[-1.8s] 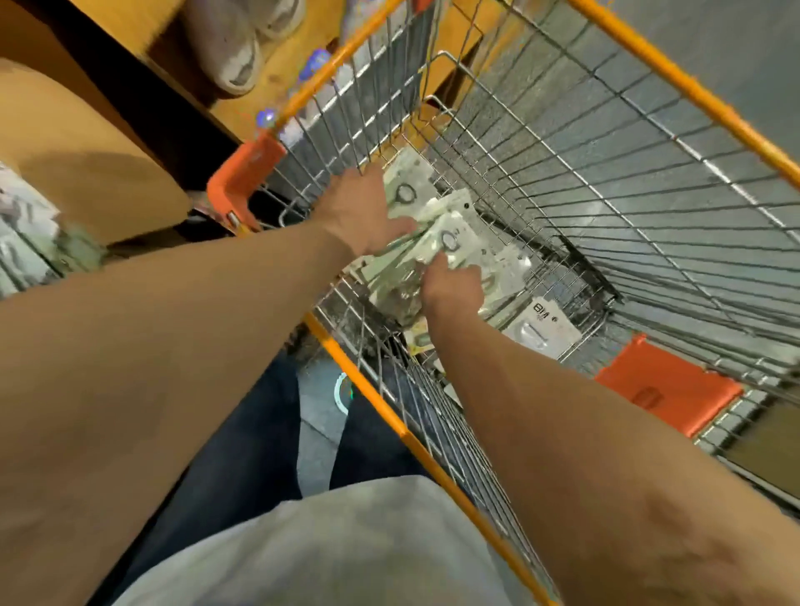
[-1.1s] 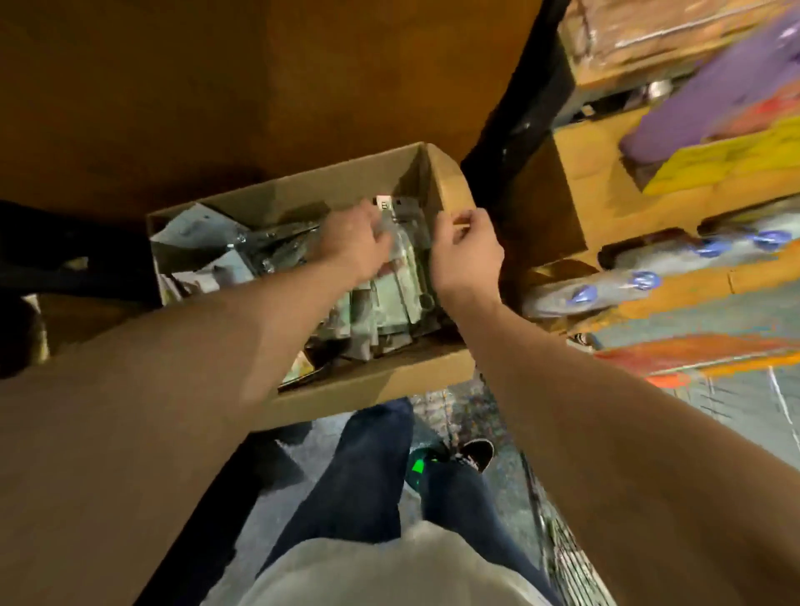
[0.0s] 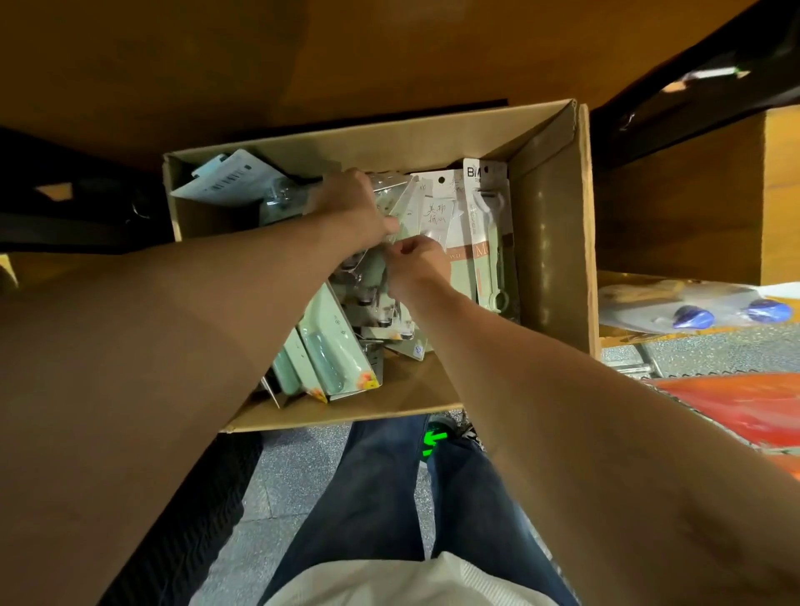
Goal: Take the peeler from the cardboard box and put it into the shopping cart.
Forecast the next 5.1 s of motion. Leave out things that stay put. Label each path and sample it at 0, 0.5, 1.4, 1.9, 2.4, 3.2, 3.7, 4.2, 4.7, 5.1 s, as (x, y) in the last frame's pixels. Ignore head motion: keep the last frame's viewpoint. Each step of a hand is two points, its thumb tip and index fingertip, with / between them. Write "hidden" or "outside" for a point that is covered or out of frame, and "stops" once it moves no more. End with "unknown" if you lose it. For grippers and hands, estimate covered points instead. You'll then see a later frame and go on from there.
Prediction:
carded metal corkscrew: (375, 237) (406, 255) outside outside hidden hidden hidden hidden hidden hidden
carded metal corkscrew: (394, 281) (480, 263) outside (746, 547) hidden hidden hidden hidden hidden hidden
green peeler on white card: hidden hidden hidden hidden hidden (264, 354) (261, 340) (292, 316) (329, 302) (337, 298)
green peeler on white card: (335, 344) (335, 344) (335, 344) (335, 344) (335, 344) (335, 344) (331, 306) (417, 311) stops
left hand: (398, 228)/(362, 210) (444, 232)/(415, 218) outside outside/(785, 472) outside (226, 335)/(181, 316) (258, 331)/(245, 324) (321, 342)/(306, 316) (336, 333)/(273, 285) (343, 329)/(300, 307)
right hand: (385, 239)/(392, 251) (523, 256)/(516, 256) outside (773, 553)/(738, 552) outside (319, 329)/(344, 304) (359, 305)/(370, 275) (386, 301)/(453, 287) (394, 298)/(460, 280) (391, 300)/(449, 287)

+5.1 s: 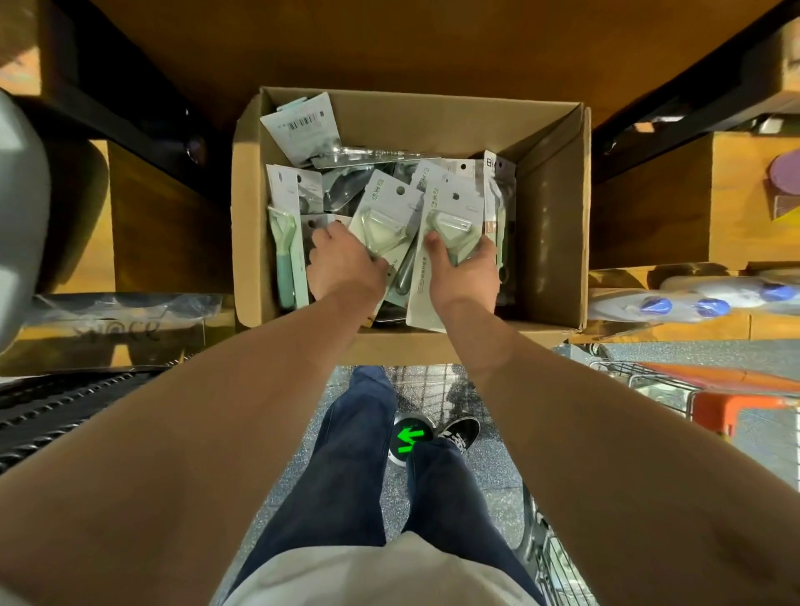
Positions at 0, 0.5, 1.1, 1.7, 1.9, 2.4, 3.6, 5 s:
green peeler on white card: (379, 231) (489, 174) outside (737, 450) hidden hidden hidden hidden
green peeler on white card: (450, 247) (581, 246) (787, 524) hidden hidden hidden hidden hidden
carded metal corkscrew: hidden hidden hidden hidden hidden hidden (437, 195) (770, 479)
green peeler on white card: hidden hidden (451, 236) (451, 236) (451, 236) (451, 236) (518, 215) hidden
left hand: (379, 259)/(345, 237) (512, 187)/(454, 154) outside/(795, 456) (761, 426)/(756, 425) outside (418, 223)/(402, 213) (459, 196)/(417, 211) outside
right hand: (431, 229)/(472, 236) (583, 221)/(612, 235) outside/(786, 531) (767, 509)/(737, 500) outside (485, 230)/(479, 237) (497, 206)/(521, 230) outside/(795, 503)

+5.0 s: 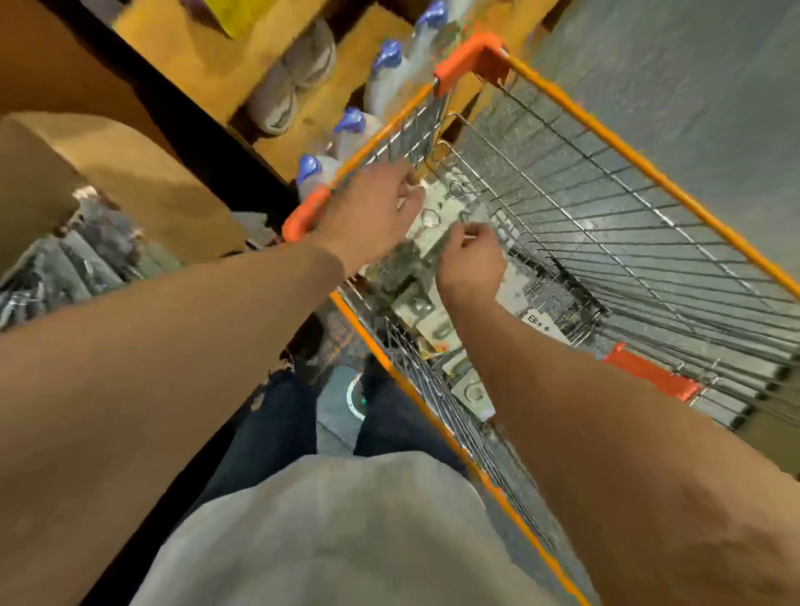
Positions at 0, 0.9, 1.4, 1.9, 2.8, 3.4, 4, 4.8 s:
carded green bottle opener: hidden hidden hidden outside (100, 312) (101, 308) outside (418, 248)
carded metal corkscrew: hidden (36, 299) (42, 293) (63, 278) (114, 263) (114, 262) (59, 205) (488, 320)
left hand: (420, 184)/(409, 188) outside outside outside (114, 324)/(76, 328) (128, 315)/(81, 324) outside (439, 273)/(396, 241)
right hand: (462, 223)/(458, 234) (56, 294)/(86, 302) (54, 302)/(77, 277) (46, 292)/(99, 249) (107, 277)/(150, 252) (109, 277)/(147, 252) (45, 232)/(104, 203) (470, 320)/(497, 341)

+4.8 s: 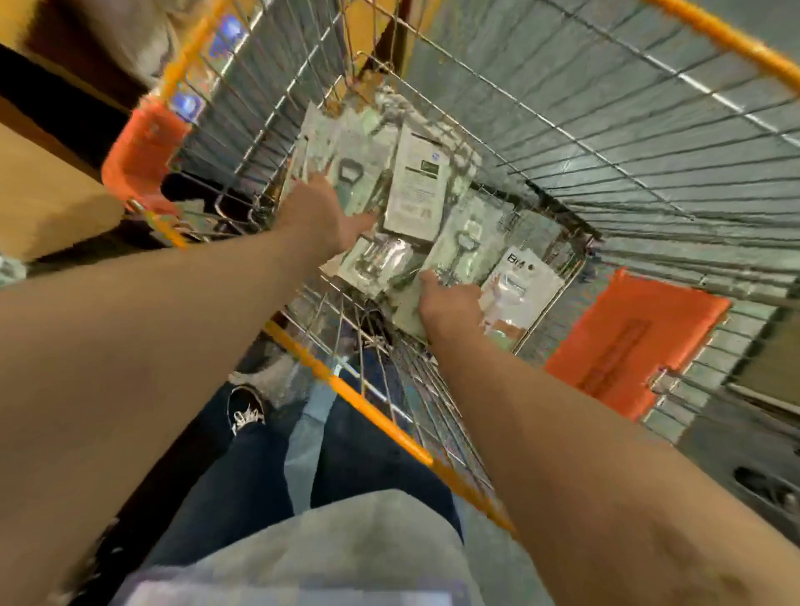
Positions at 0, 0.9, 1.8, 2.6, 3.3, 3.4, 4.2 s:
green peeler on white card: outside outside outside outside outside (286, 30) hidden
carded green bottle opener: hidden hidden outside outside (273, 84) (423, 162) hidden
left hand: (376, 215)/(316, 184) outside outside outside outside (345, 77)/(261, 40) outside
right hand: (430, 269)/(470, 289) outside outside outside (168, 46)/(308, 76) (369, 138)/(451, 158) (25, 76)/(61, 76)

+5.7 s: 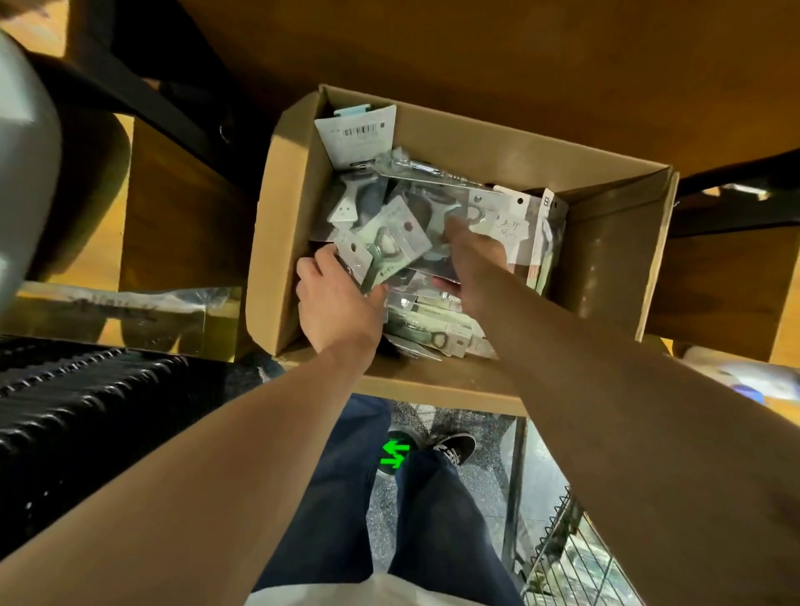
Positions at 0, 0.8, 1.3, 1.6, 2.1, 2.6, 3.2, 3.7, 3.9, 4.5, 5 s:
carded green bottle opener: (385, 247) (440, 227) outside outside (738, 569) hidden hidden hidden hidden hidden hidden
white peeler in gray pack: (434, 231) (494, 260) outside outside outside hidden hidden hidden hidden hidden hidden
carded green bottle opener: hidden hidden hidden hidden hidden hidden (337, 266) (342, 267) (367, 260) (616, 301) outside
white peeler in gray pack: hidden hidden hidden hidden hidden hidden (412, 231) (427, 240) (436, 245) (719, 368) outside
left hand: (383, 283)/(332, 250) (450, 266)/(415, 202) outside outside outside/(723, 554) outside/(789, 391) (374, 296)/(311, 261) (356, 294)/(326, 262) (375, 291)/(347, 249) (654, 336)/(599, 296) outside
right hand: (452, 217)/(449, 238) (501, 239)/(516, 265) outside outside outside outside (451, 227)/(454, 243) (416, 219)/(460, 236) (427, 220)/(466, 250) (721, 346)/(711, 357) outside

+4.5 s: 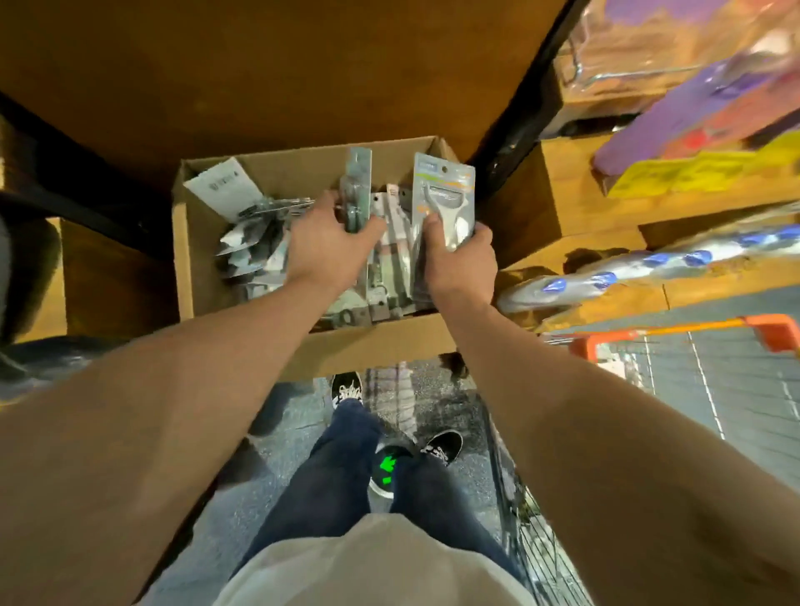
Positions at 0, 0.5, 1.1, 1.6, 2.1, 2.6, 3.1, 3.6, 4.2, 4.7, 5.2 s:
carded green bottle opener: (356, 206) (763, 372) (634, 423) hidden hidden hidden hidden hidden hidden hidden hidden
white peeler in gray pack: (441, 225) (766, 446) (622, 549) hidden hidden hidden hidden hidden hidden hidden hidden
white peeler in gray pack: hidden hidden hidden hidden hidden (240, 232) (253, 245) (354, 209) (707, 448) (656, 470) hidden
white peeler in gray pack: hidden hidden hidden hidden (274, 235) (283, 233) (316, 249) (438, 242) (687, 534) hidden hidden
left hand: (381, 216)/(355, 210) (788, 403)/(740, 367) (662, 474)/(638, 428) (534, 246)/(519, 250) (261, 264)/(248, 259) (263, 225)/(239, 229) (287, 243)/(240, 243) (387, 228)/(334, 209) (685, 490)/(673, 413) (705, 434)/(685, 403) (397, 245)/(386, 244)
right hand: (434, 211)/(458, 228) (775, 437)/(759, 449) (646, 551)/(636, 555) (599, 282)/(581, 286) (318, 235)/(320, 240) (264, 248)/(309, 228) (309, 243)/(339, 251) (432, 219)/(460, 236) (683, 504)/(670, 522) (701, 482)/(675, 482) (465, 239)/(457, 249)

